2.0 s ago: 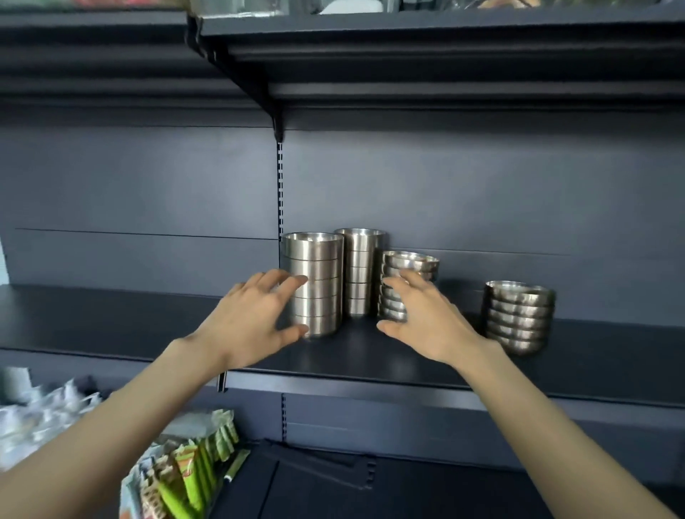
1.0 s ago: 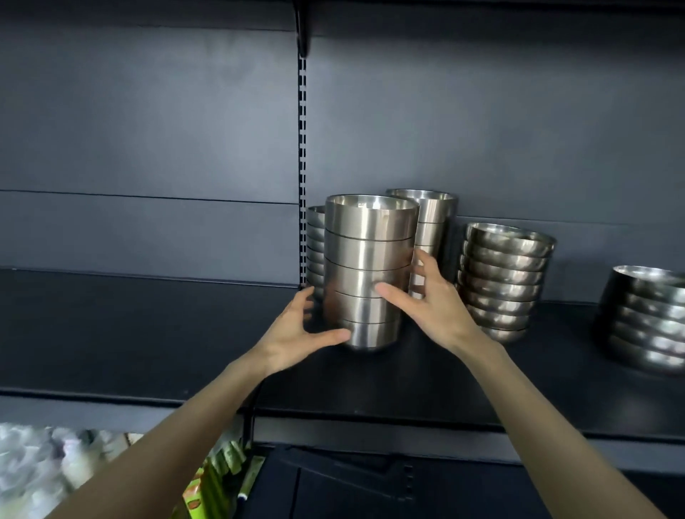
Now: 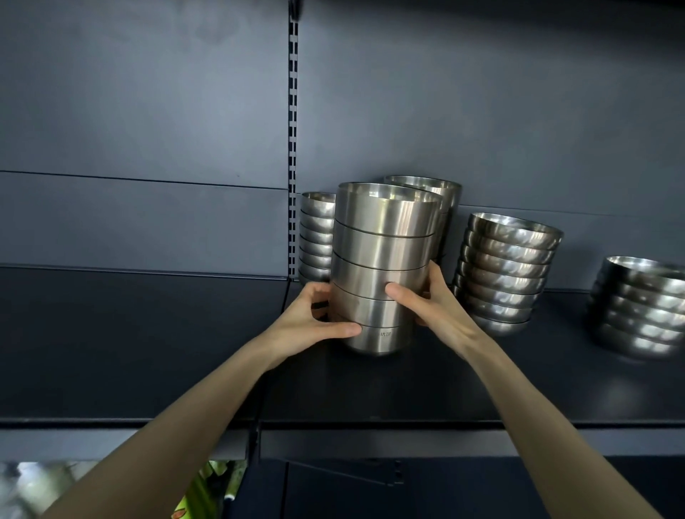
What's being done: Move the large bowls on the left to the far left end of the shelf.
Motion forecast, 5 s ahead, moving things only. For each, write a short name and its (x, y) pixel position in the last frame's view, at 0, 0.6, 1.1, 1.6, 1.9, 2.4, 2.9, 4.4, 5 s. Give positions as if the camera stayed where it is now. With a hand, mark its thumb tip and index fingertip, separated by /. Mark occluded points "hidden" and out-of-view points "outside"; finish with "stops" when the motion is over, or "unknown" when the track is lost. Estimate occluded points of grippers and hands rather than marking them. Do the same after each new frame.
tall stack of five large steel bowls: (382, 269) (379, 269) (157, 294) outside outside outside outside outside outside
left hand: (364, 333)/(342, 286) (360, 336)/(345, 281) (145, 390)/(145, 327) outside outside outside outside outside outside
right hand: (384, 288)/(407, 252) (391, 284)/(397, 254) (183, 316)/(234, 256) outside outside outside outside outside outside

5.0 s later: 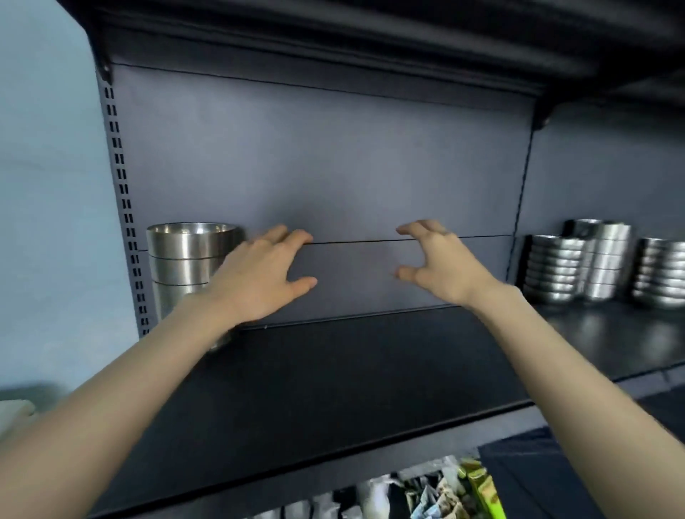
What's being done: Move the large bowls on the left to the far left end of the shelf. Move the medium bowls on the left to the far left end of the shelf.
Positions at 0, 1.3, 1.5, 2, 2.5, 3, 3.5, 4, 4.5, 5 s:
stack of seven rounded steel bowls: (661, 273) (661, 273) (661, 273) (661, 273) (665, 272) (655, 268) (644, 263) (648, 262) (676, 256) (676, 256)
left hand: (318, 275)/(311, 232) outside outside outside/(657, 257) outside/(648, 279) (675, 297)/(640, 283) (658, 290)/(631, 278) (654, 289)/(630, 279) (670, 290)/(646, 273) (679, 288)/(658, 264)
right hand: (390, 270)/(396, 227) outside outside outside outside/(680, 248) outside/(669, 249) (664, 265)/(654, 249) (663, 265)/(657, 249) outside/(681, 254) outside/(676, 260)

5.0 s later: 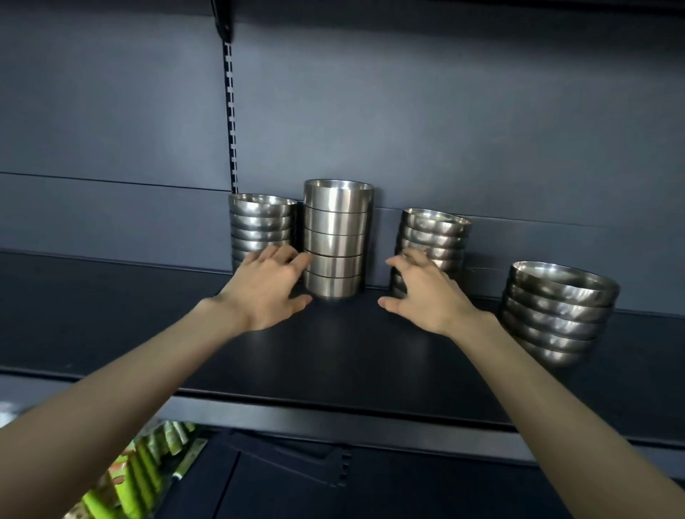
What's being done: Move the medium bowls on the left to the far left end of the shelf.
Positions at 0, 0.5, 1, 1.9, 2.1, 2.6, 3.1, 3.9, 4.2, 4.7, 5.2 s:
tall stack of five large steel bowls: (336, 239) (336, 239) (336, 239) (333, 258) (335, 262) (342, 263) (358, 265) (362, 266) (348, 256) (130, 257) outside
left hand: (313, 291)/(312, 249) (310, 285)/(300, 243) (333, 283)/(296, 243) (325, 312)/(304, 270) (323, 315)/(307, 275) (337, 321)/(307, 280) (343, 315)/(320, 290) (348, 312)/(337, 282) (336, 311)/(315, 274) (111, 340)/(124, 290) outside
right hand: (378, 296)/(386, 254) (350, 273)/(365, 238) (335, 248)/(369, 217) (331, 272)/(370, 236) (331, 278)/(373, 240) (340, 273)/(375, 243) (352, 278)/(390, 245) (366, 280)/(389, 249) (356, 274)/(375, 237) (132, 281)/(183, 245) outside

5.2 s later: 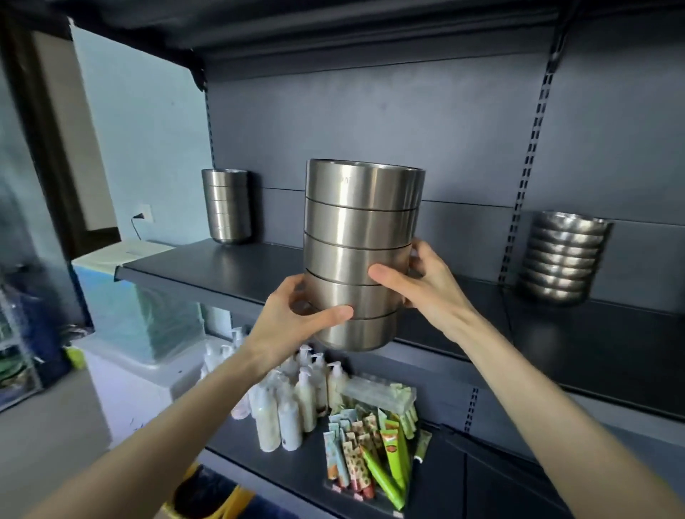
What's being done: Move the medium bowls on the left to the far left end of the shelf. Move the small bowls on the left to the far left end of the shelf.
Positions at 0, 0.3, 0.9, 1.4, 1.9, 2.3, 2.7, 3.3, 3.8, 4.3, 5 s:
tall stack of five large steel bowls: (361, 255) (291, 235) (250, 219) (259, 211) stops
left hand: (354, 312)/(324, 281) (277, 272)/(265, 253) (232, 240)/(236, 231) (242, 232)/(252, 225) (248, 228)/(246, 220) (249, 230)/(246, 219) (250, 229)/(246, 220) (241, 233)/(241, 231) (264, 197)/(275, 178) (342, 249)/(362, 202) (637, 261)/(656, 210)
right hand: (373, 272)/(383, 241) (288, 240)/(309, 224) (239, 221)/(260, 216) (243, 214)/(266, 205) (250, 212)/(271, 204) (254, 211)/(282, 204) (254, 211)/(280, 204) (263, 221)/(287, 209) (309, 214)/(329, 187) (411, 273)/(453, 227) outside

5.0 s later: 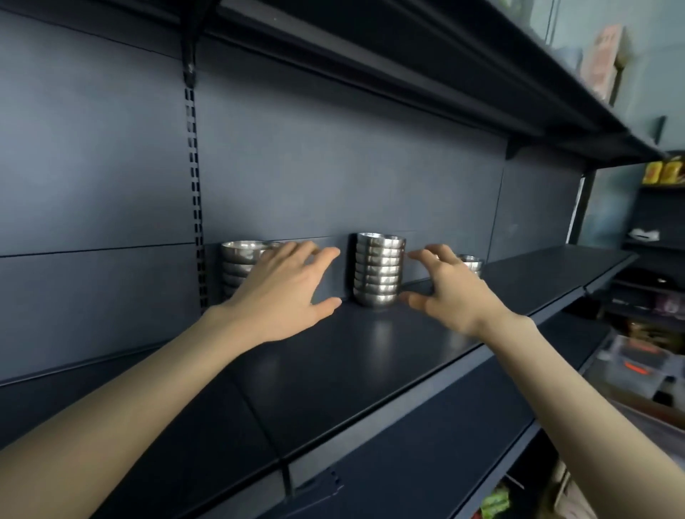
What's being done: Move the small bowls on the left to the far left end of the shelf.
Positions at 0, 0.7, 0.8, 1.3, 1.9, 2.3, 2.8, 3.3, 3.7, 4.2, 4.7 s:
stack of seven rounded steel bowls: (378, 270) (378, 270) (378, 270) (378, 270) (379, 266) (380, 266) (386, 262) (396, 293) (324, 355) outside outside
left hand: (346, 292)/(340, 241) (391, 279)/(371, 253) (390, 282)/(367, 256) (396, 292)/(344, 270) (395, 294)/(357, 273) (392, 296)/(359, 276) (402, 293)/(365, 274) (427, 335)/(370, 306) (371, 429)/(274, 379) outside outside
right hand: (400, 294)/(408, 250) (408, 272)/(410, 243) (405, 268)/(412, 241) (399, 262)/(403, 243) (393, 265)/(392, 247) (394, 265)/(391, 249) (402, 262)/(396, 244) (426, 295)/(398, 264) (368, 368)/(334, 307) outside outside

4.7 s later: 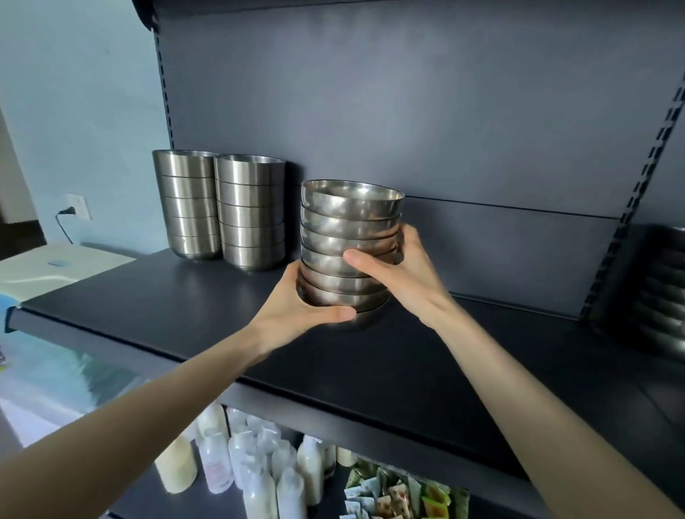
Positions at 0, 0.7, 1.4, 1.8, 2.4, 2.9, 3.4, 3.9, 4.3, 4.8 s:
stack of seven rounded steel bowls: (349, 251) (327, 237) (325, 233) (326, 233) (327, 234) (318, 233) stops
left hand: (352, 315)/(325, 265) (314, 275)/(307, 244) (309, 266)/(298, 239) (309, 265)/(298, 239) (308, 266)/(294, 238) (290, 281)/(288, 248) (415, 260)/(419, 201) outside outside outside/(663, 248)
right hand: (346, 257)/(377, 226) (307, 232)/(346, 215) (302, 226)/(340, 212) (301, 226)/(339, 211) (301, 225)/(341, 211) (342, 255)/(368, 224) (524, 278)/(553, 220) outside outside outside

